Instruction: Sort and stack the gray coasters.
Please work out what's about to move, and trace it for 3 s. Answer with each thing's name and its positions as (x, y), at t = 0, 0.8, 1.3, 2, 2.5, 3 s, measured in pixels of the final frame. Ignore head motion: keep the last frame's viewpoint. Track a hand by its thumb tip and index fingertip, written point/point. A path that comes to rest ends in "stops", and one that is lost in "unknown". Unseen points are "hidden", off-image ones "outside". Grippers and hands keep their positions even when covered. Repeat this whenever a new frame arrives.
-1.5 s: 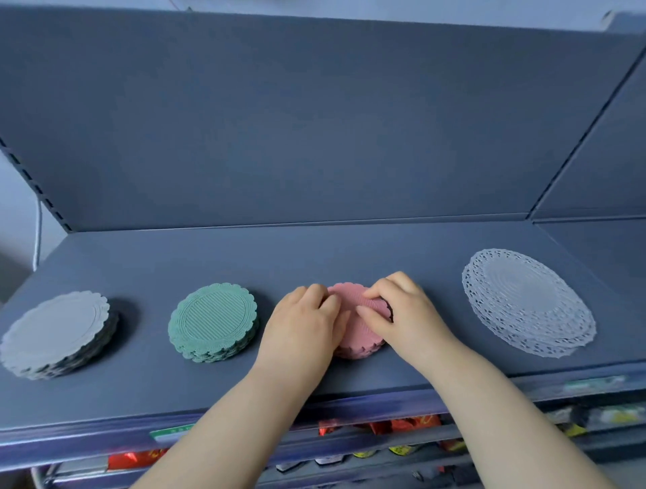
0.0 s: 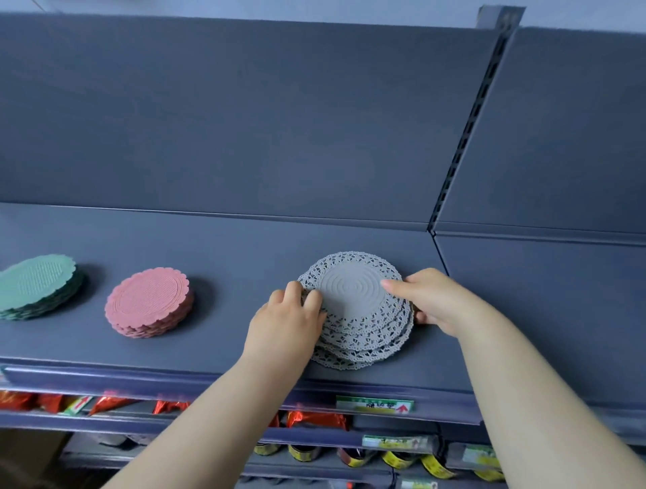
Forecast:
stack of gray lace coasters: (354, 308) (357, 294) (378, 280) (382, 277) (371, 311) (376, 311)
left hand: (311, 333)/(301, 319) (324, 301)/(301, 251) (343, 291)/(333, 227) (343, 278)/(341, 234) (338, 299)/(319, 272) (332, 308)/(329, 310)
right hand: (378, 282)/(389, 299) (377, 290)/(382, 263) (392, 283)/(413, 250) (397, 293)/(417, 265) (389, 303)/(408, 273) (398, 310)/(392, 319)

